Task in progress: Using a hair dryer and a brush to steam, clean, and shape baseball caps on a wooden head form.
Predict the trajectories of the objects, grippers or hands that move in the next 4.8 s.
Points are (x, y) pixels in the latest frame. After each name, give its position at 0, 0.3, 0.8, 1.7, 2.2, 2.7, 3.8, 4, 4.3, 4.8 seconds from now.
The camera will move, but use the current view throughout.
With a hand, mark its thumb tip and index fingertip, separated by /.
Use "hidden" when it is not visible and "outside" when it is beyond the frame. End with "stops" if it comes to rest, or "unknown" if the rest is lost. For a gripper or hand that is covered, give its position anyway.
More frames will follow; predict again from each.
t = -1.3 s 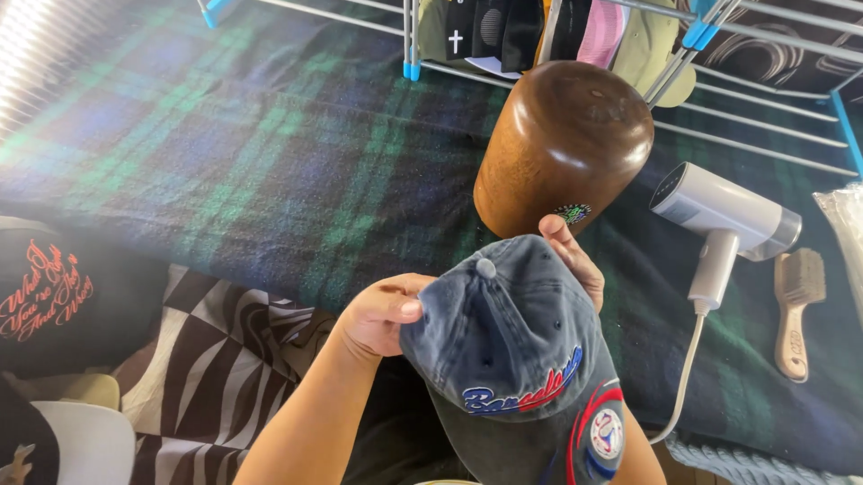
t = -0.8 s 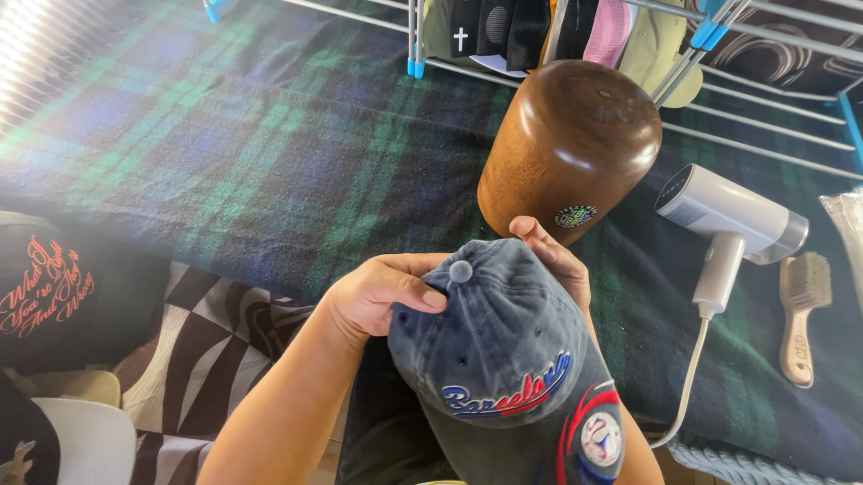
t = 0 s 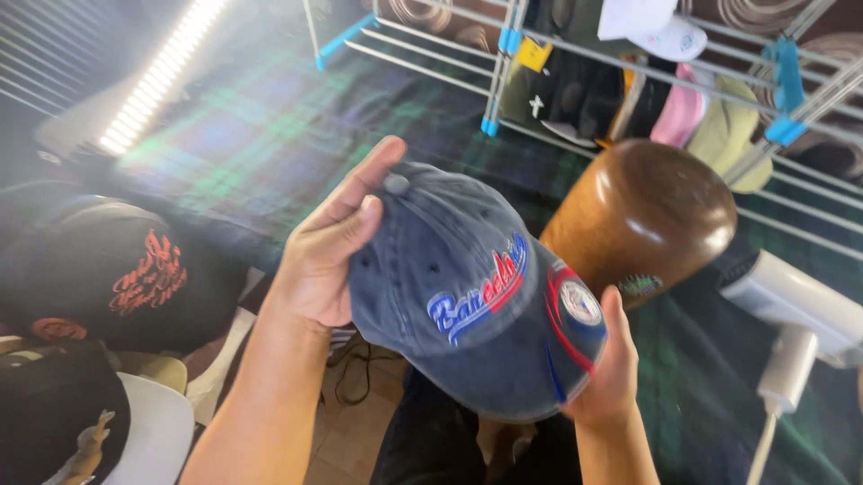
navy Barcelona baseball cap: (472, 290) (380, 126) outside outside outside outside outside outside stops
left hand: (379, 206)/(396, 148) (286, 31)/outside outside outside outside outside outside (347, 15)/(344, 12) outside outside
right hand: (608, 287)/(531, 278) (492, 196)/(492, 181) (446, 49)/(448, 32) outside outside outside outside outside outside outside

